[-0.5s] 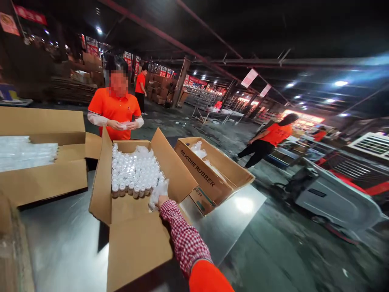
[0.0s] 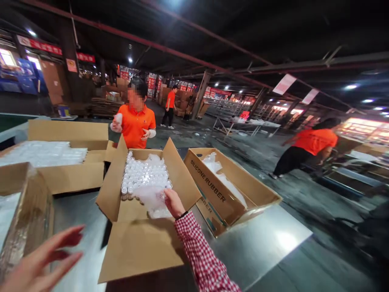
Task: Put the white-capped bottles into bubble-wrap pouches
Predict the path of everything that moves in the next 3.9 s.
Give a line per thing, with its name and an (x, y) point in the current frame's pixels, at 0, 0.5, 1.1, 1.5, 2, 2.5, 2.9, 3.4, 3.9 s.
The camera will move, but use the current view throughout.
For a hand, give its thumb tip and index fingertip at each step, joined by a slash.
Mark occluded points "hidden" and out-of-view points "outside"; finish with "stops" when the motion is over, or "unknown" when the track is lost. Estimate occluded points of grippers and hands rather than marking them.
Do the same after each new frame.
bubble-wrap pouch: (150, 196) (137, 223) outside (112, 266) (104, 251) (101, 257) outside (97, 279) (86, 269)
white-capped bottle: hidden hidden hidden hidden hidden (119, 212) (114, 236) (106, 273) (97, 272)

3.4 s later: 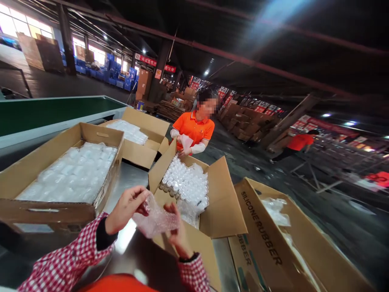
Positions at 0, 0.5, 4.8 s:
bubble-wrap pouch: (155, 219) (147, 209) hidden
white-capped bottle: (157, 221) (148, 218) hidden
left hand: (150, 192)/(150, 200) (128, 211)/(134, 186) unknown
right hand: (169, 241)/(169, 207) (156, 221)/(149, 231) (179, 204)/(178, 200)

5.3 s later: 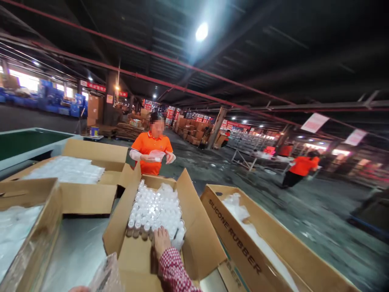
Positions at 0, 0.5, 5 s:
right hand: (158, 240)/(152, 232) (156, 229)/(156, 223) (134, 287)/(132, 283)

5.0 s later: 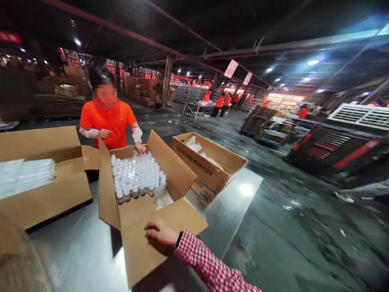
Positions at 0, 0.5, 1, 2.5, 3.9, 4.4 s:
bubble-wrap pouch: (162, 198) (159, 198) (154, 197) (156, 253) (172, 264) (178, 264)
white-capped bottle: hidden hidden hidden hidden (179, 229) (181, 242)

